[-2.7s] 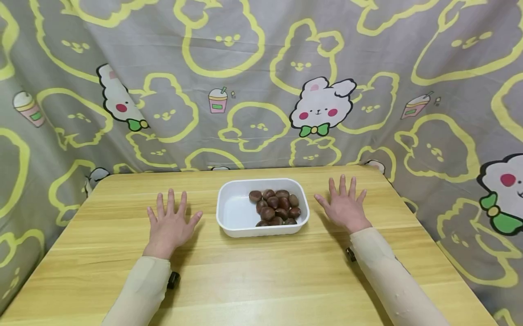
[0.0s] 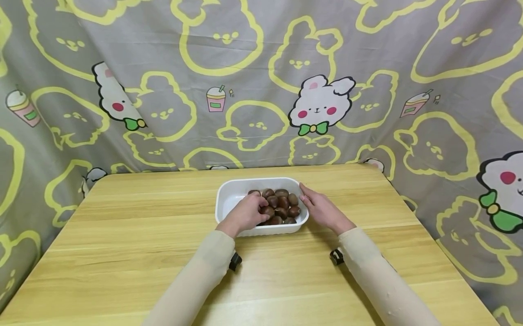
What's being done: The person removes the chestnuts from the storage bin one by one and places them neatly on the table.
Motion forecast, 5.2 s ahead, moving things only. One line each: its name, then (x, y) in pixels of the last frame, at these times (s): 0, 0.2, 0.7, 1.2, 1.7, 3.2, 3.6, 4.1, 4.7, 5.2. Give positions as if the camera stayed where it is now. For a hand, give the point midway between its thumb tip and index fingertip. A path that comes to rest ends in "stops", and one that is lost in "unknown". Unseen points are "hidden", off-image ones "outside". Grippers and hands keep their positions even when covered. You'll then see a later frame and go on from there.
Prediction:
round brown chestnut: (268, 212) (268, 212) (267, 211) (253, 200) (212, 189) (191, 204) stops
left hand: (268, 213) (268, 213) (267, 214) (254, 202) (210, 190) (186, 202) (183, 200) (223, 191) (263, 217) (265, 225)

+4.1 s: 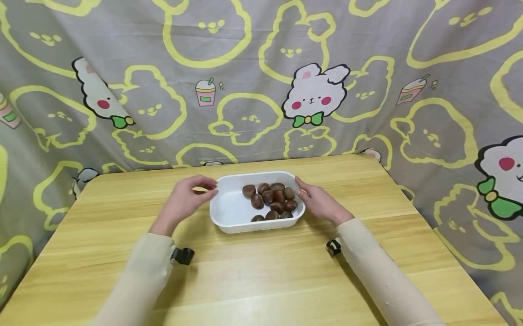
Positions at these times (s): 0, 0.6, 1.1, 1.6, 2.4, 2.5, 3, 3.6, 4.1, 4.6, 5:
small dark brown chestnut: (258, 218) (258, 218) (259, 218) (258, 217) (247, 204) (243, 201) (215, 191) (178, 190) (165, 199) (163, 208) (165, 208)
left hand: (215, 189) (258, 213) (261, 221) (260, 219) (249, 203) (244, 200) (214, 190) (177, 189) (165, 198) (162, 206) (162, 204)

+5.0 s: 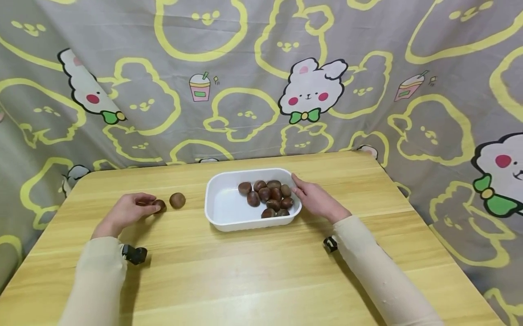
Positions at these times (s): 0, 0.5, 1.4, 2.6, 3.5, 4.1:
left hand: (156, 202) (155, 198) (235, 185) (258, 200) (255, 203) (254, 203)

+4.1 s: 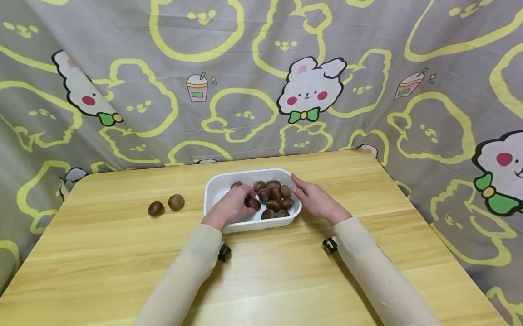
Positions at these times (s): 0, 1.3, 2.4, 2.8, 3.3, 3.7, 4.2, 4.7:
oblong brown chestnut: (253, 203) (146, 190) (134, 215) stops
left hand: (254, 204) (145, 191) (133, 216) (136, 216) (136, 217) (132, 213) (135, 194) (190, 185)

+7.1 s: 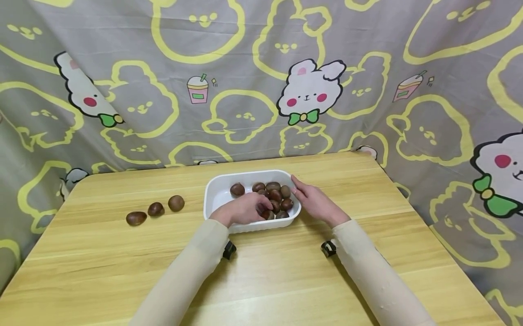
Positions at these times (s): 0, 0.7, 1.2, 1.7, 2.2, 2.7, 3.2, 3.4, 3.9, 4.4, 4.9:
brown chestnut with tan base: (267, 214) (266, 213) (248, 208) (227, 200) (192, 195) (158, 199) (127, 209) (115, 213) (112, 227) stops
left hand: (269, 217) (268, 216) (252, 210) (227, 200) (192, 195) (157, 199) (123, 207) (109, 212) (110, 224) (113, 226) (107, 214)

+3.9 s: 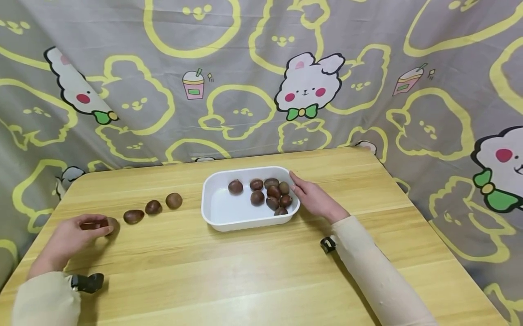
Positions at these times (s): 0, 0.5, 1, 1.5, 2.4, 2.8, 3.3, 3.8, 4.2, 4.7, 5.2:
reddish brown chestnut: (257, 197) (257, 197) (257, 197) (257, 197) (257, 197) (257, 197) (256, 197) (256, 198) (253, 195) (230, 191) (184, 196)
left hand: (106, 223) (109, 225) (104, 213) (136, 188) (237, 186) (254, 196) (260, 198) (260, 200) (257, 198) (233, 192) (183, 196)

